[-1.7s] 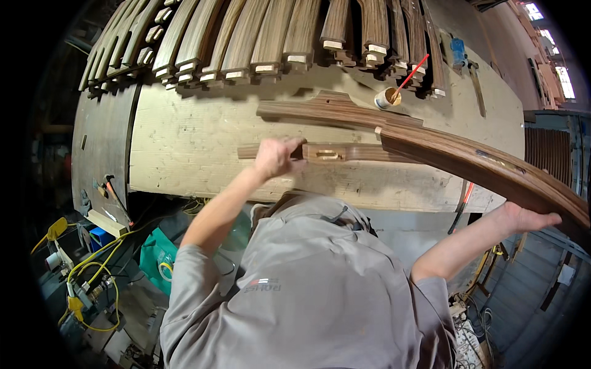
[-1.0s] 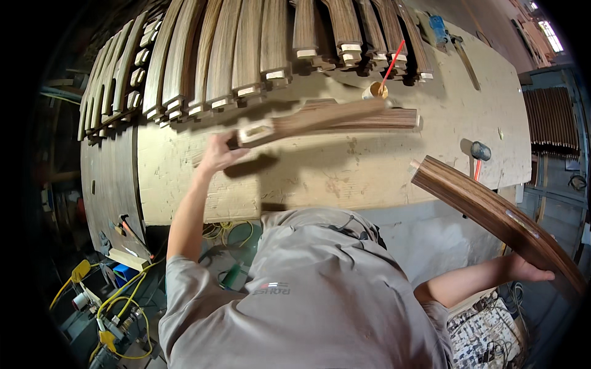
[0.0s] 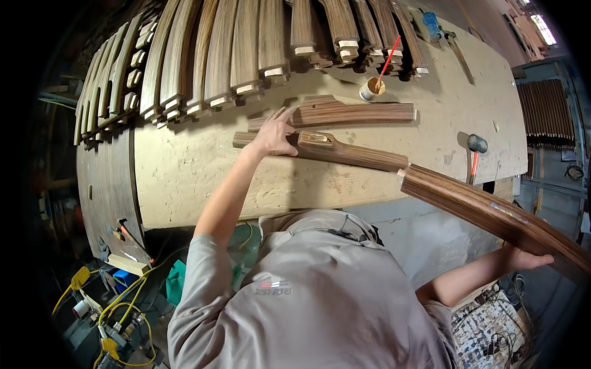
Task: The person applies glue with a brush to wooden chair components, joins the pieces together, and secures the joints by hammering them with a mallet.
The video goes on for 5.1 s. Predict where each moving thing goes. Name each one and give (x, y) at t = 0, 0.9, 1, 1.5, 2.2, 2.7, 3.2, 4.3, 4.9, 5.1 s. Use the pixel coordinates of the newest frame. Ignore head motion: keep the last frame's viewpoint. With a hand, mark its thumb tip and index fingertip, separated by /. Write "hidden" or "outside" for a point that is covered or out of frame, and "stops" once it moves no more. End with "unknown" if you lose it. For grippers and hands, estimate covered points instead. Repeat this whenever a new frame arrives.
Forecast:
long curved tapered wooden plank: (499, 219) (502, 224) (503, 227) (504, 206) (471, 109) (463, 91) (472, 101) (487, 140) (496, 144) (493, 105)
wooden crosspiece with wide mortise: (323, 149) (334, 124) (331, 119) (312, 110) stops
wooden crosspiece with narrow mortise: (332, 113) (332, 113) (332, 113) (352, 150) (329, 153) (331, 147) (338, 144) (341, 140) (306, 149) (306, 149)
left hand: (293, 149)/(294, 132) (292, 141)/(285, 134) (295, 134)/(289, 126) (323, 163)/(311, 150) (328, 142)/(323, 125) (328, 142)/(322, 126) (327, 146)/(323, 128) (309, 146)/(310, 130) (416, 163)/(423, 130) (418, 148)/(419, 118)
right hand: (548, 256)/(551, 230) (543, 274)/(549, 240) (542, 278)/(548, 243) (555, 273)/(563, 235) (540, 115)/(526, 89) (533, 85)/(516, 62) (545, 107)/(530, 81) (559, 166)/(540, 125) (551, 126)/(542, 114) (561, 126)/(526, 61)

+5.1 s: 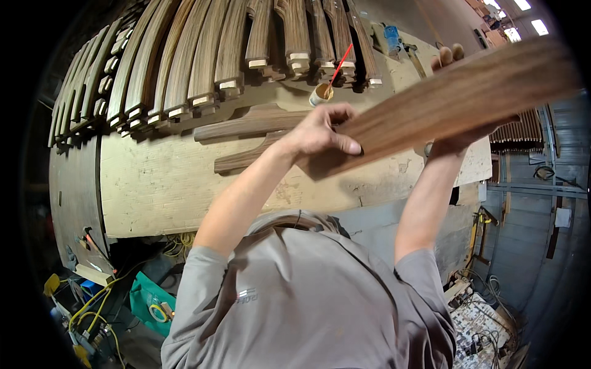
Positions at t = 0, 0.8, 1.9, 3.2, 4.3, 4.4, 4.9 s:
long curved tapered wooden plank: (439, 106) (414, 95) (364, 79) (335, 64) (354, 86) (339, 77) (359, 88)
wooden crosspiece with narrow mortise: (249, 157) (294, 156) (293, 159) (292, 158) (297, 161) stops
left hand: (359, 155)/(362, 125) (277, 165)/(267, 147) (277, 165)/(269, 140) (277, 163)/(271, 142) (281, 166)/(279, 152) (280, 165)/(277, 151) (280, 171)/(277, 154)
right hand: (516, 119)/(478, 60) (481, 81)/(468, 75) (423, 32)/(416, 24) outside (404, 48)/(406, 18) (380, 33)/(394, 9) (405, 76)/(415, 41)

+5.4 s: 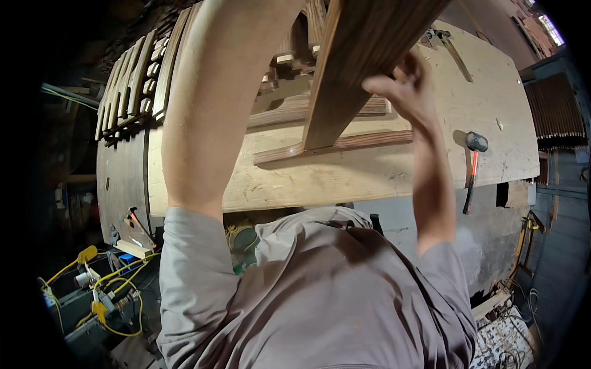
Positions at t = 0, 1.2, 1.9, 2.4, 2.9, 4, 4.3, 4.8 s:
long curved tapered wooden plank: (356, 60) outside outside outside outside outside (278, 13) outside
wooden crosspiece with wide mortise: (291, 113) (291, 113) (291, 113) (291, 113) (291, 113) (291, 113) (310, 115) (326, 0)
rubber mallet with orange handle: (474, 163) (530, 143) hidden hidden hidden (457, 168) stops
right hand: (370, 74)/(378, 39) (507, 147)/(505, 151) unknown

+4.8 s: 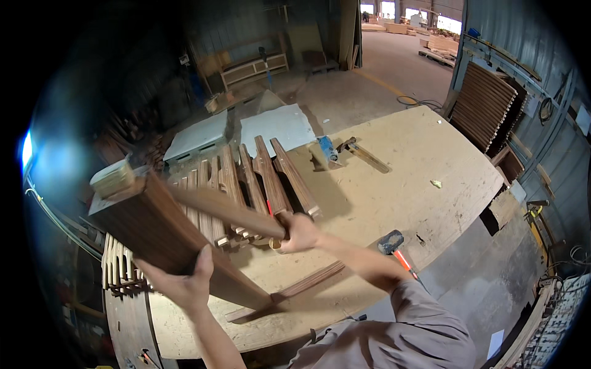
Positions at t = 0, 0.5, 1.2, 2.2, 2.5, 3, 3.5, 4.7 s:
long curved tapered wooden plank: (180, 249) (187, 239) (195, 243) (182, 238) (179, 230) (174, 228) (182, 220) (188, 219)
wooden crosspiece with wide mortise: (217, 205) (207, 37) (118, 99) (148, 67) (147, 66) (149, 60) (160, 46) (154, 45)
left hand: (203, 246)/(137, 234) (191, 209)/(156, 181) (179, 181)/(157, 144) (41, 148)/(71, 75) (56, 143)/(53, 105) unknown
right hand: (286, 242)/(280, 218) (311, 120)/(301, 101) (266, 119)/(254, 88) (232, 69)/(163, 29) (220, 64)/(158, 20) (219, 78)/(156, 25) (244, 41)/(155, 10) (226, 44)/(151, 19)

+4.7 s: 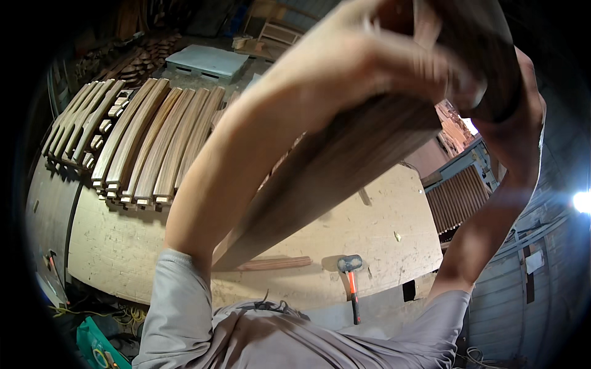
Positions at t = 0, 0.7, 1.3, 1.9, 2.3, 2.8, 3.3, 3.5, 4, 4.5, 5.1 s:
long curved tapered wooden plank: (328, 166) (345, 159) (359, 169) (363, 178) (362, 177) (355, 172) (343, 185) (375, 198) (367, 207) (372, 217) (362, 220)
wooden crosspiece with wide mortise: (476, 46) (478, 66) (473, 83) (495, 93) (503, 90) (493, 92) (480, 75) (490, 70) (475, 73) (495, 78) (495, 89)
rubber mallet with orange handle: (352, 282) (352, 282) (352, 282) (352, 282) (352, 282) (352, 282) (352, 282) (352, 282) (349, 280) (443, 261) (579, 164)
left hand: (513, 82)/(493, 33) (519, 19)/(531, 35) (503, 26)/(510, 33) (551, 55)/(544, 57) (551, 53)/(549, 55) unknown
right hand: (471, 91)/(496, 42) (474, 105)/(495, 49) (442, 110)/(479, 57) (462, 126)/(506, 79) (471, 128)/(509, 76) (454, 124)/(501, 78) (458, 119)/(500, 67) (461, 118)/(503, 68) (343, 279)/(352, 279) (436, 255)/(425, 259) (554, 131)/(551, 131)

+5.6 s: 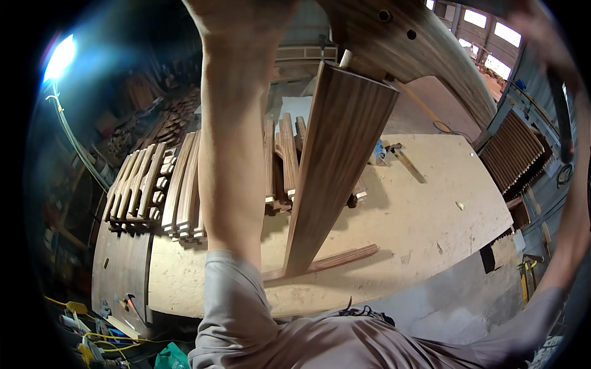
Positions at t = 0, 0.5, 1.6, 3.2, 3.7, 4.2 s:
long curved tapered wooden plank: (331, 161) (336, 172) (318, 165) (334, 164) (358, 173) (327, 204)
wooden crosspiece with wide mortise: (388, 37) (405, 45) (370, 45) (374, 46) (393, 53) hidden
rubber mallet with orange handle: (545, 55) (547, 49) (527, 26) (547, 63) (510, 185) (500, 201)
left hand: outside outside outside outside outside (321, 149)/(309, 130)
right hand: (504, 29)/(505, 26) (501, 39)/(493, 23) (513, 8)/(514, 5) (513, 35)/(505, 28) (493, 50)/(493, 45) (493, 192)/(494, 180)

